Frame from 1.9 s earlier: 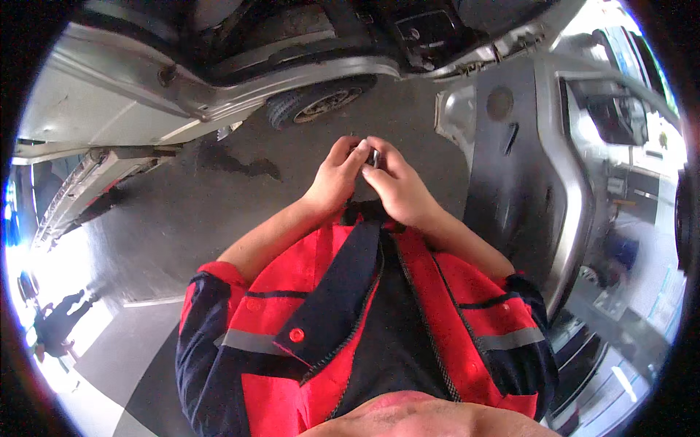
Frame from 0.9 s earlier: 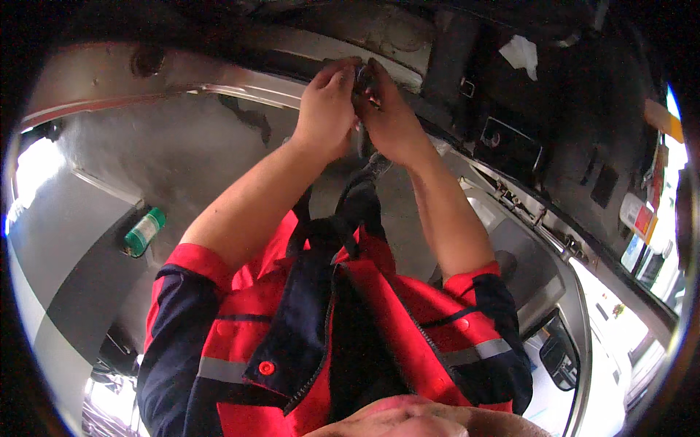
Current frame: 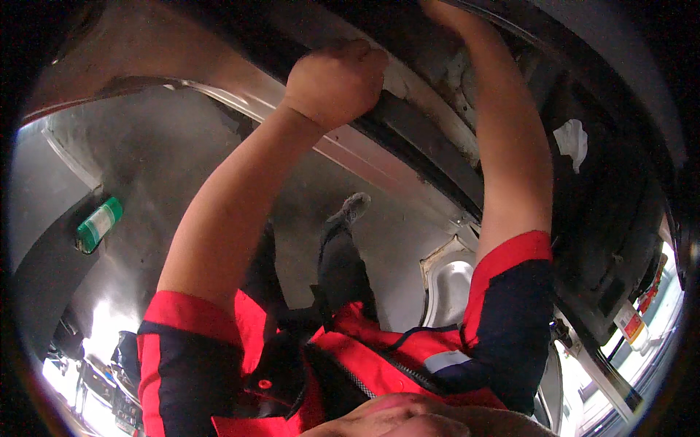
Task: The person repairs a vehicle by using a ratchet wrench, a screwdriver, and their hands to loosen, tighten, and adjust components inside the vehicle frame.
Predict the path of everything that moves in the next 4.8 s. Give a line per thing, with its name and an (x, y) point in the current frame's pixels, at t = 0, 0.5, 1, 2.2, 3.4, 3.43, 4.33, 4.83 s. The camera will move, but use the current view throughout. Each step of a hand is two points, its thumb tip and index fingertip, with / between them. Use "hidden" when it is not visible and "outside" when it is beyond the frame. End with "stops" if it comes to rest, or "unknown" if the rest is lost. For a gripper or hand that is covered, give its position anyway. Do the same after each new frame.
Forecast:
ratchet wrench with dark green handle: hidden hidden hidden (405, 44) (360, 60) (359, 61) (368, 13) hidden
left hand: (372, 72)/(372, 64) (377, 75)/(377, 68) (371, 71)/(369, 63) (389, 57)/(367, 37) (334, 59)/(353, 36) (333, 57)/(353, 35) (309, 6)/(344, 1) outside
right hand: outside outside outside (390, 38)/(393, 36) (339, 68)/(346, 31) (339, 67)/(347, 30) (374, 35)/(382, 11) outside

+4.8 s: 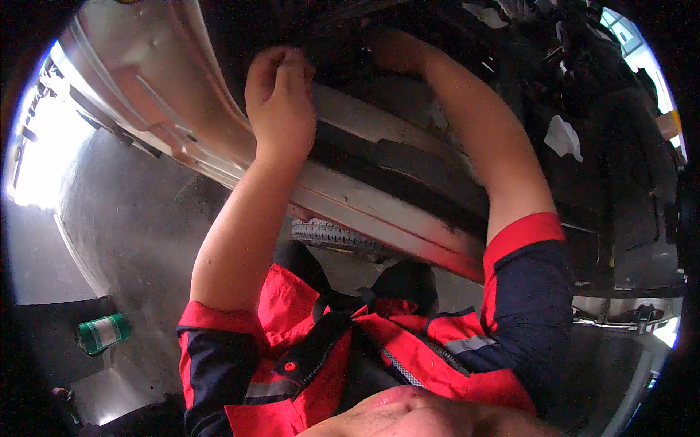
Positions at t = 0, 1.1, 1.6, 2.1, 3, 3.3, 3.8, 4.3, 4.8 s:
ratchet wrench with dark green handle: hidden hidden hidden hidden hidden (365, 35) (383, 48) (383, 44) (383, 64)
left hand: (290, 58)/(301, 55) (292, 55)/(302, 53) (295, 57)/(306, 56) (290, 59)/(301, 59) (304, 58)/(312, 55) (329, 63)/(322, 56) (352, 70)/(343, 76) (346, 68)/(350, 85) (355, 81)/(357, 101)
right hand: (375, 57)/(378, 52) (364, 54)/(352, 46) (362, 56)/(358, 52) (354, 58)/(350, 53) (364, 58)/(354, 54) (367, 49)/(364, 43) (355, 27)/(333, 46) (354, 21)/(336, 45) (351, 42)/(350, 71)

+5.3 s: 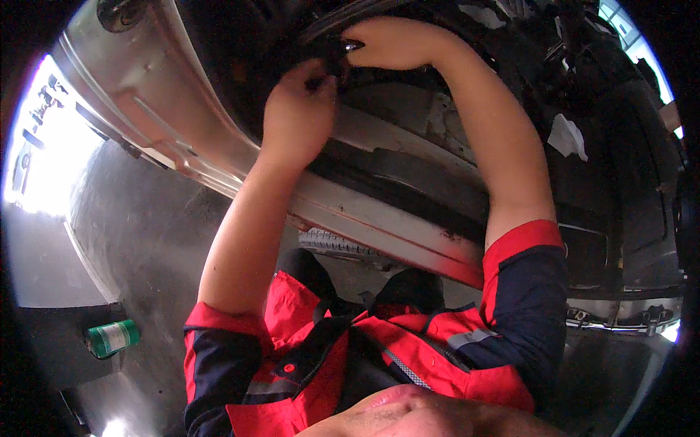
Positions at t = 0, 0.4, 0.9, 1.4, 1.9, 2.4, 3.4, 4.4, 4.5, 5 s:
ratchet wrench with dark green handle: (350, 47) hidden hidden hidden hidden hidden hidden (383, 81) (377, 97) (366, 108)
left hand: (340, 82)/(330, 70) (319, 75)/(313, 64) (328, 76)/(322, 64) (330, 77)/(324, 67) (327, 77)/(322, 68) (326, 77)/(320, 66) (311, 74)/(312, 69) (345, 81)/(333, 67) (340, 80)/(325, 62) (321, 92)/(327, 56)
right hand: (352, 61)/(355, 52) (373, 70)/(367, 65) (379, 72)/(382, 71) (375, 65)/(370, 62) (367, 58)/(360, 49) (374, 56)/(366, 50) (351, 78)/(357, 71) (341, 72)/(338, 76) (324, 78)/(325, 83) (337, 77)/(333, 68)

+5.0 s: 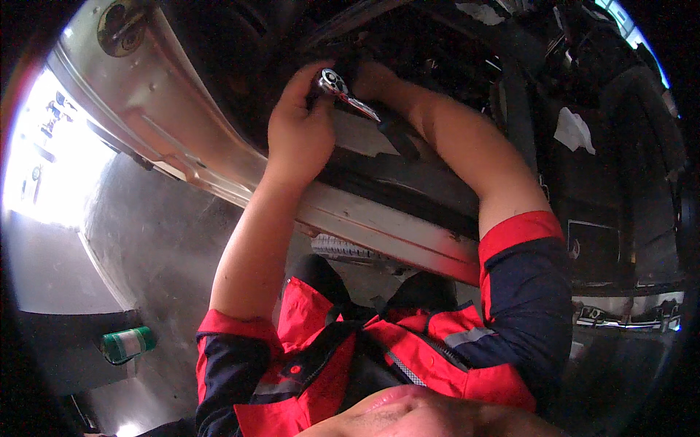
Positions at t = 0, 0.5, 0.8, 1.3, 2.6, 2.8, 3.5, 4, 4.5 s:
ratchet wrench with dark green handle: (370, 114) (378, 110) (381, 110) (385, 115) (373, 113) (397, 109) (378, 113) stops
left hand: (325, 100)/(329, 64) (338, 92)/(338, 63) (340, 93)/(339, 64) (338, 98)/(339, 66) (325, 97)/(327, 67) (351, 91)/(353, 62) (335, 94)/(335, 66) stops
right hand: (344, 84)/(339, 75) (352, 89)/(355, 67) (346, 87)/(349, 59) (359, 83)/(358, 74) (346, 85)/(344, 73) (370, 78)/(369, 72) (359, 81)/(354, 69) (360, 79)/(354, 66) (362, 80)/(359, 71)

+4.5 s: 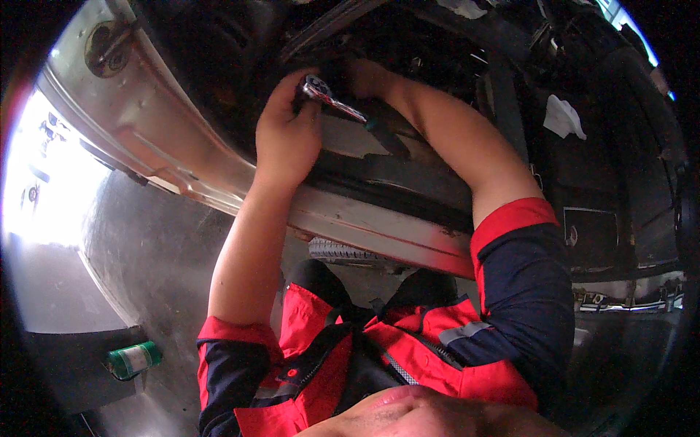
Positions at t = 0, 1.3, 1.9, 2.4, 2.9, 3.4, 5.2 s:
right hand: (344, 85)/(341, 76) (353, 87)/(348, 83) (344, 86)/(338, 80) (352, 86)/(351, 81) (347, 86)/(343, 81) (351, 87)/(348, 82) (355, 88)/(352, 84)

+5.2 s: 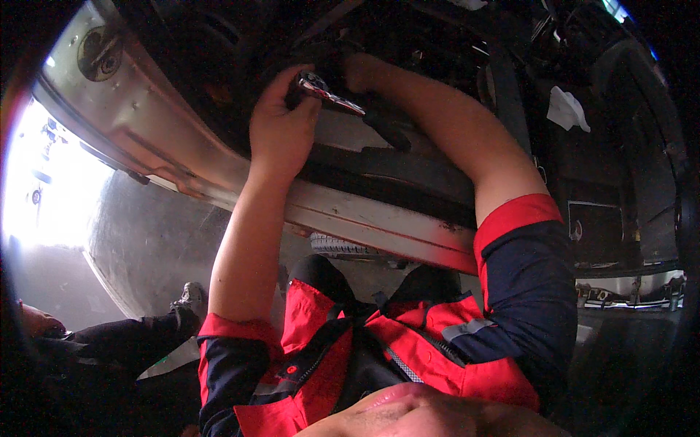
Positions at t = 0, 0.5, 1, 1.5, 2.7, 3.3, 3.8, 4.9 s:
ratchet wrench with dark green handle: (357, 110) (361, 107) (369, 105) (349, 114) (254, 169) (258, 168) (266, 165) (287, 160)
left hand: (312, 100)/(312, 71) (315, 96)/(312, 68) (315, 94)/(314, 69) (312, 83)/(307, 91) (236, 90)/(261, 108) (234, 90)/(259, 107) (236, 89)/(263, 106) (253, 88)/(274, 105)
right hand: (355, 81)/(352, 77) (355, 80)/(353, 78) (352, 79)/(350, 77) (355, 78)/(352, 76) (352, 78)/(350, 78) (349, 78)/(347, 77) (355, 75)/(349, 73) (344, 74)/(334, 63)

